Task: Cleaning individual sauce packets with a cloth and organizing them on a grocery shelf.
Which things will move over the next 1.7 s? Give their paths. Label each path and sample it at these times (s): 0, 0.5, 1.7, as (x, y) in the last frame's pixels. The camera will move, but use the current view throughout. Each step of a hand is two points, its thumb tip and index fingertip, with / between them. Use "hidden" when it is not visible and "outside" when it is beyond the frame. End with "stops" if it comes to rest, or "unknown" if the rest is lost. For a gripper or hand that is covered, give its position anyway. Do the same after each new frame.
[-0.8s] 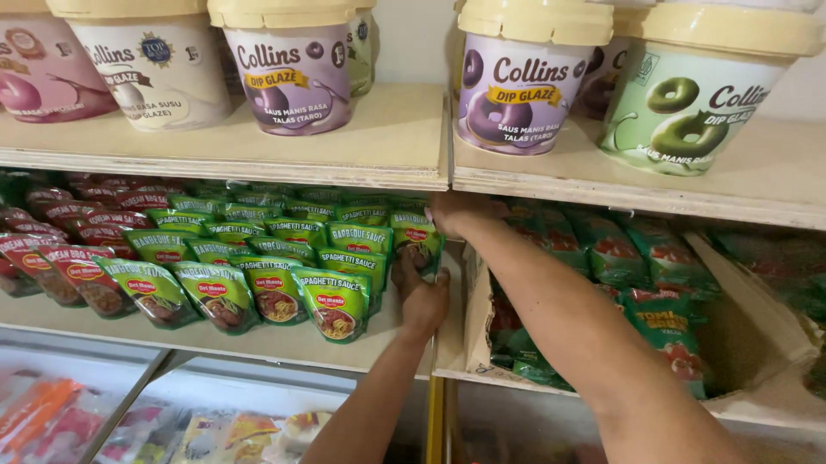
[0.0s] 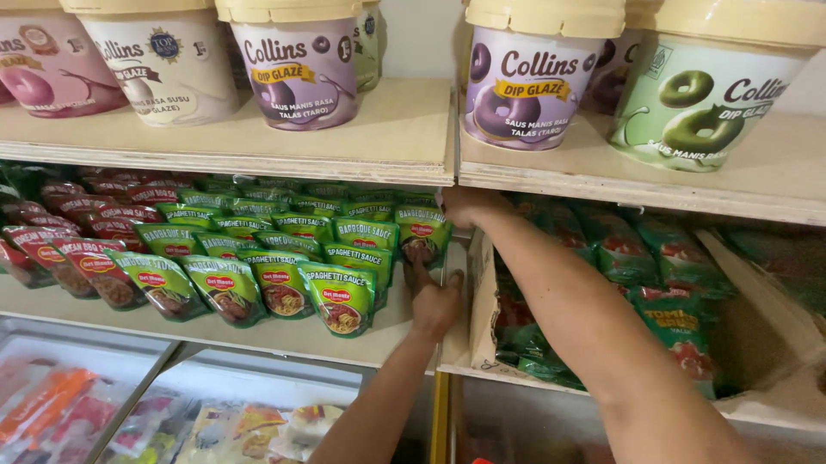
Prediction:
green barbeque sauce packet: (421, 236) (418, 239) (462, 241)
left hand: (458, 274)/(414, 248) (457, 278)/(423, 251) (559, 437)/(561, 412)
right hand: (445, 209)/(447, 205) (433, 210)/(437, 198) (539, 440)/(531, 408)

